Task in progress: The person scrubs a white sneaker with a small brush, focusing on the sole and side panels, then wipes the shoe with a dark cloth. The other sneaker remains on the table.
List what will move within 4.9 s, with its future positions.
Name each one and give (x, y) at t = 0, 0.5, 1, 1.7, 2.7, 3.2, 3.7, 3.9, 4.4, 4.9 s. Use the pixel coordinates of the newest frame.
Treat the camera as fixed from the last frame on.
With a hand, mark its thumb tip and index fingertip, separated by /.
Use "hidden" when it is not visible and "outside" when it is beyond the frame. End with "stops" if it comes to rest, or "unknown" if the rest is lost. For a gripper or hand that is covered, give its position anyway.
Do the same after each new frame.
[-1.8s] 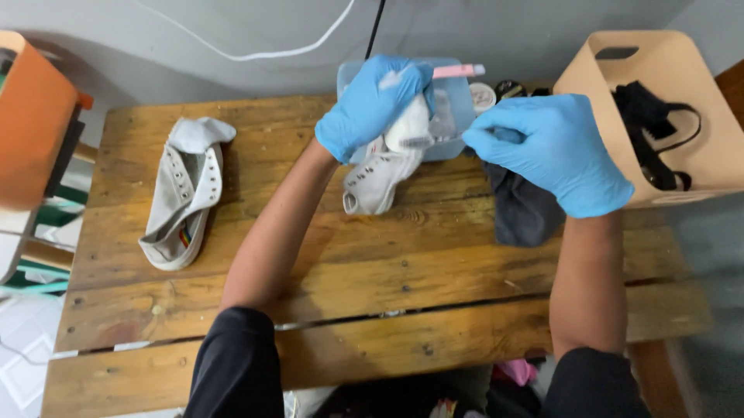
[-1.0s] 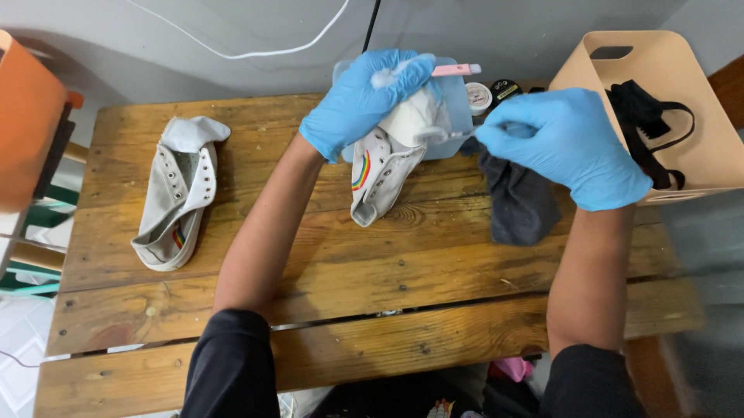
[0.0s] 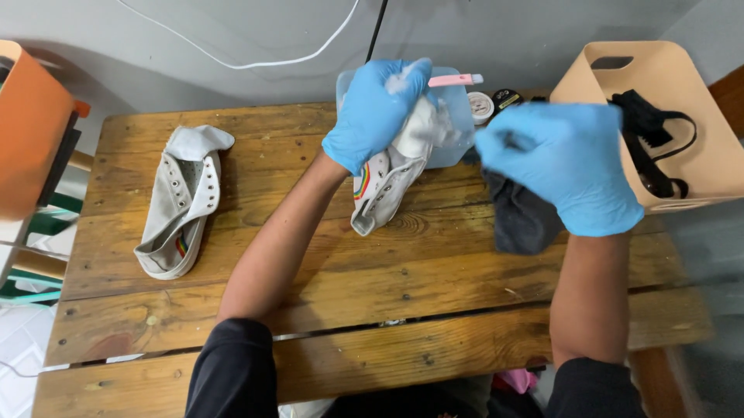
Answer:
white sneaker with rainbow stripe: (396, 158) (393, 162) (391, 174) (389, 176) (385, 165) (377, 164) (369, 159) (369, 160) (376, 161) (373, 156)
clear-handled toothbrush: (467, 137) (457, 160) (458, 143) (442, 156) (434, 146) (422, 170) (416, 169) (415, 171) (409, 177) (415, 169)
left hand: (427, 65)/(401, 104) (423, 63)/(418, 117) (427, 74)/(472, 82) (424, 70)/(424, 155) (422, 82)/(421, 118) (408, 73)/(405, 124) (391, 64)/(398, 111) (393, 59)/(399, 112) stops
right hand: (494, 132)/(508, 165) (487, 132)/(505, 166) (470, 149)/(475, 158) (458, 144)/(479, 162) (447, 146)/(468, 166) (433, 155)/(452, 162) (427, 153)/(456, 169) (428, 155)/(452, 170) (426, 157)/(437, 163) (427, 156)/(445, 167)

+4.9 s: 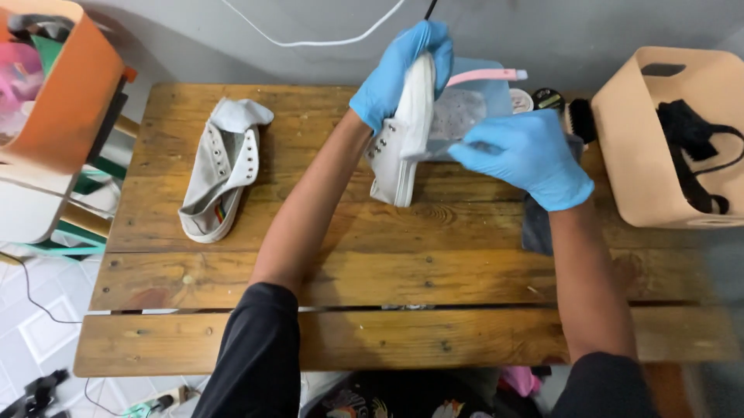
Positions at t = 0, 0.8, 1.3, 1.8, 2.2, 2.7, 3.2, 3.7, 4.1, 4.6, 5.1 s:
white sneaker with rainbow stripe: (407, 131) (396, 137) (388, 133) (393, 139) (397, 144) (391, 143) (380, 137) (387, 131) (388, 131) (378, 129) (378, 127)
clear-handled toothbrush: (445, 150) (448, 109) (473, 84) (470, 92) (464, 99) (460, 130) (453, 97) (439, 131) (444, 143) (422, 142) (426, 126)
left hand: (439, 31)/(439, 91) (424, 14)/(423, 88) outside/(430, 77) (411, 18)/(436, 92) (413, 39)/(423, 40) (401, 17)/(422, 104) (400, 10)/(410, 97) outside/(405, 86) outside/(410, 91) outside/(410, 45) outside/(394, 78)
right hand: (459, 137)/(476, 149) (473, 111)/(460, 112) (489, 81)/(489, 94) (489, 95)/(491, 86) (481, 107)/(487, 105) (477, 116)/(486, 122) (459, 109)/(467, 120) (460, 116)/(470, 127) (461, 126)/(469, 130) (437, 127)/(447, 129) (439, 127)/(445, 131)

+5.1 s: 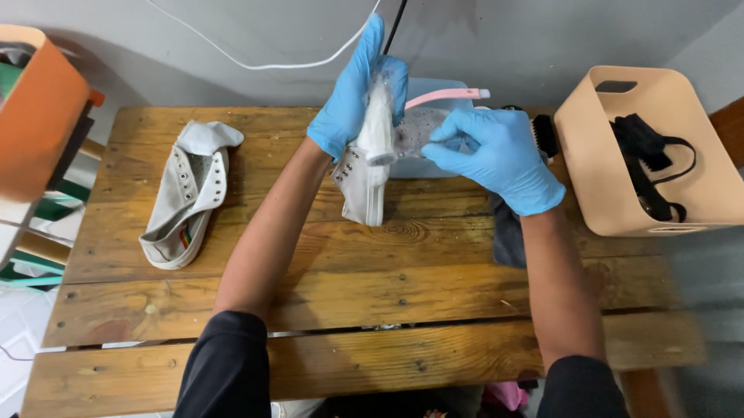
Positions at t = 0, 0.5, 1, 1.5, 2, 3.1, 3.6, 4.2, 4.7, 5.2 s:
white sneaker with rainbow stripe: (371, 154) (373, 154) (380, 166) (375, 151) (374, 157) (387, 162) (391, 161) (409, 154) (412, 160) (410, 153)
clear-handled toothbrush: (417, 151) (420, 155) (441, 125) (425, 150) (422, 164) (486, 103) (482, 108) (488, 103) (470, 118) (448, 143)
left hand: (377, 19)/(386, 106) (384, 24)/(393, 114) (406, 72)/(406, 69) (377, 22)/(395, 113) (398, 30)/(390, 112) (423, 123)/(418, 106) (436, 131)/(434, 96) (424, 67)/(458, 104) (394, 56)/(469, 105) (390, 73)/(380, 40)
right hand: (430, 152)/(436, 155) (435, 142)/(446, 145) (457, 130)/(467, 140) (448, 135)/(457, 146) (436, 158)/(447, 159) (510, 108)/(512, 121) (499, 124)/(503, 139) (508, 116)/(506, 140) (484, 125)/(509, 151) (475, 134)/(494, 152)

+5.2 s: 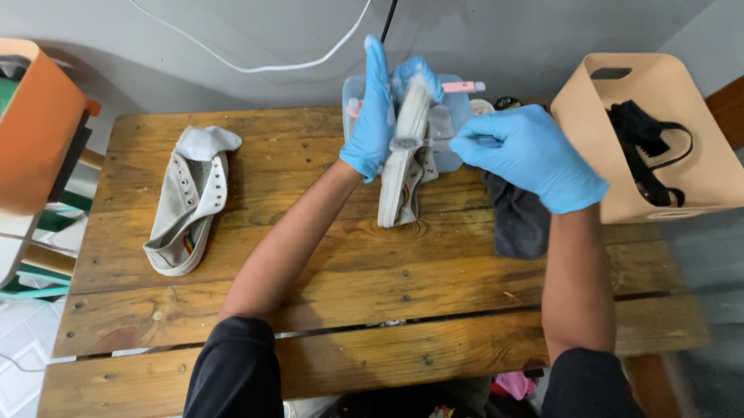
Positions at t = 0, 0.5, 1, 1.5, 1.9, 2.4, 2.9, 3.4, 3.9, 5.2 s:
white sneaker with rainbow stripe: (406, 153) (409, 155) (405, 155) (409, 159) (417, 166) (417, 158) (416, 166) (421, 163) (407, 155) (404, 152)
clear-handled toothbrush: (444, 143) (457, 116) (465, 106) (478, 112) (481, 112) (488, 112) (468, 113) (476, 110) (447, 145) (442, 131)
left hand: (382, 74)/(371, 40) (387, 50)/(436, 94) (401, 57)/(420, 94) (412, 64)/(437, 111) (431, 74)/(473, 104) (422, 60)/(450, 115) (418, 66)/(440, 108) (425, 64)/(447, 111) (404, 54)/(430, 100) (389, 42)/(423, 94)
right hand: (472, 133)/(492, 151) (477, 130)/(486, 144) (482, 112)/(478, 122) (495, 115)/(496, 110) (454, 119)/(450, 115) (511, 107)/(519, 111) (483, 119)/(502, 134) (488, 126)/(499, 130) (466, 141)/(464, 137) (465, 135)/(488, 160)

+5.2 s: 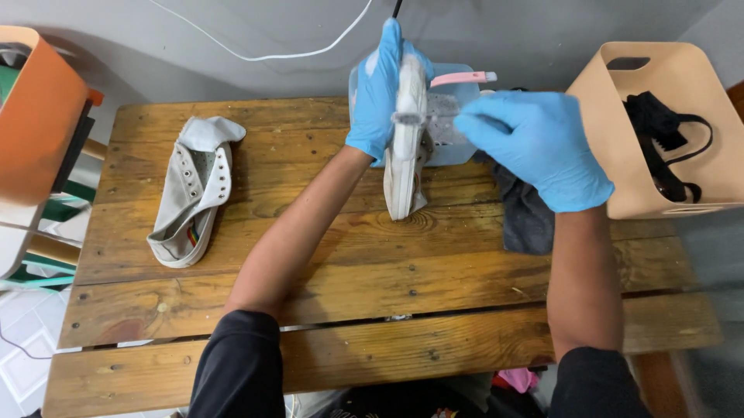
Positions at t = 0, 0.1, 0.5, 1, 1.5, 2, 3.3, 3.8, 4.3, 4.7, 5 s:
clear-handled toothbrush: (446, 117) (438, 148) (441, 148) (463, 104) (448, 124) (443, 160) (450, 86) (452, 110) (450, 120) (451, 125) (467, 96)
left hand: (392, 23)/(427, 79) (391, 22)/(426, 82) (395, 22)/(428, 85) (409, 40)/(437, 99) (400, 29)/(432, 94) (392, 38)/(417, 83) (395, 20)/(425, 83) (398, 24)/(428, 71) (395, 25)/(409, 75) (403, 25)/(423, 76) (410, 29)/(428, 70)
right hand: (470, 122)/(493, 148) (466, 132)/(473, 153) (469, 131)/(485, 147) (485, 115)/(494, 141) (476, 117)/(512, 133) (466, 150)/(477, 167) (469, 102)/(497, 128) (474, 115)/(486, 139) (469, 124)/(491, 144) (481, 117)/(498, 140) (492, 107)/(515, 131)

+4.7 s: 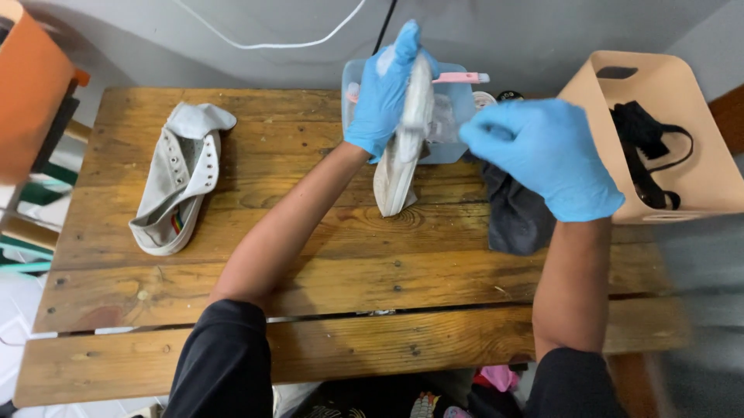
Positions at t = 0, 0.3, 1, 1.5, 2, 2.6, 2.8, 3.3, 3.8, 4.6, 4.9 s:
white sneaker with rainbow stripe: (406, 137) (409, 143) (419, 139) (411, 136) (421, 145) (422, 150) (419, 147) (412, 144) (406, 141) (412, 142) (412, 147)
clear-handled toothbrush: (452, 131) (469, 104) (468, 110) (462, 138) (462, 139) (467, 116) (459, 141) (454, 164) (446, 147) (449, 135) (460, 130)
left hand: (410, 30)/(426, 82) (417, 35)/(432, 76) (402, 34)/(443, 84) (394, 29)/(431, 79) (421, 36)/(444, 90) (429, 44)/(451, 102) (419, 38)/(443, 90) (414, 39)/(435, 86) (414, 36)/(425, 79) (409, 38)/(434, 81) (411, 42)/(420, 86)
right hand: (481, 126)/(497, 149) (493, 116)/(514, 141) (492, 126)/(506, 148) (485, 127)/(500, 148) (488, 125)/(506, 143) (489, 114)/(520, 135) (482, 139)/(518, 159) (475, 155)/(506, 170) (474, 133)/(485, 153) (470, 133)/(497, 161) (483, 120)/(503, 141)

